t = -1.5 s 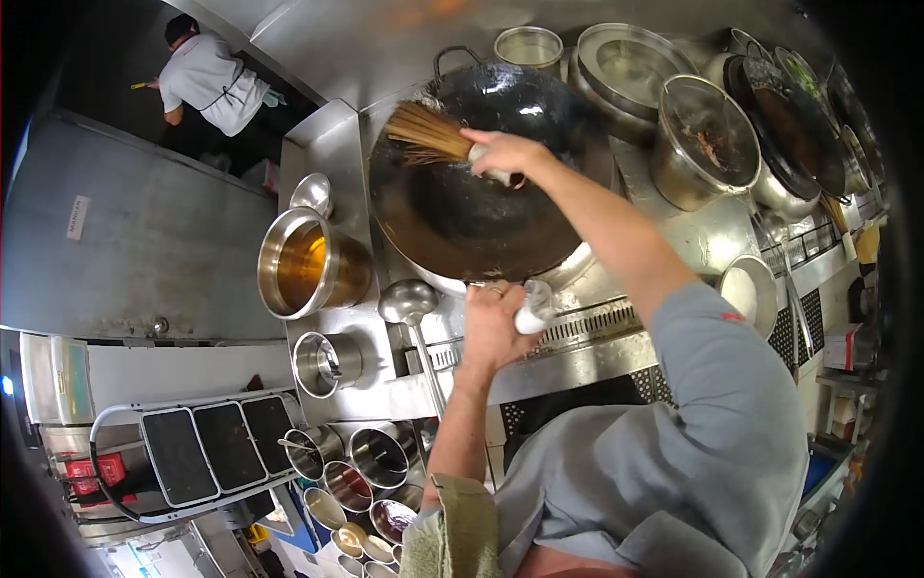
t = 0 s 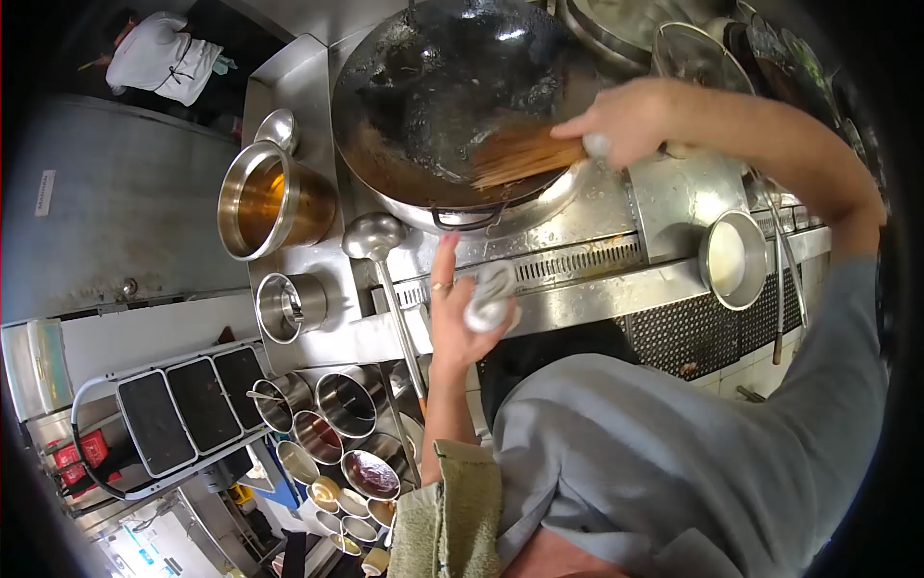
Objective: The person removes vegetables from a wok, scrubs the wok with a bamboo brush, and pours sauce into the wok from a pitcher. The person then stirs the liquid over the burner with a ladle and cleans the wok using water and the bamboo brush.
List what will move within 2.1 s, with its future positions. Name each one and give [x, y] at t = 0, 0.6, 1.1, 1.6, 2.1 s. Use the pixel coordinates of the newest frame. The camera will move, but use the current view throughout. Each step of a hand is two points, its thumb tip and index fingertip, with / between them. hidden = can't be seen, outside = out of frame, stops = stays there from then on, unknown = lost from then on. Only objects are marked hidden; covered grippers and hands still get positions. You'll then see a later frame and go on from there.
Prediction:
large black wok: [462, 98] [454, 119] [437, 106] [415, 115] [404, 111]
bamboo wok brush: [541, 150] [495, 204] [621, 196] [643, 272] [646, 216]
white cloth: [491, 298] [443, 237] [429, 226] [421, 242] [426, 250]
left hand: [511, 304]/[494, 281] [427, 211]/[454, 212] [434, 209]/[433, 200] [429, 232]/[423, 224] [435, 244]/[417, 231]
right hand: [614, 157]/[555, 126] [542, 238]/[510, 180] [619, 273]/[642, 214] [639, 340]/[656, 294] [650, 305]/[676, 253]

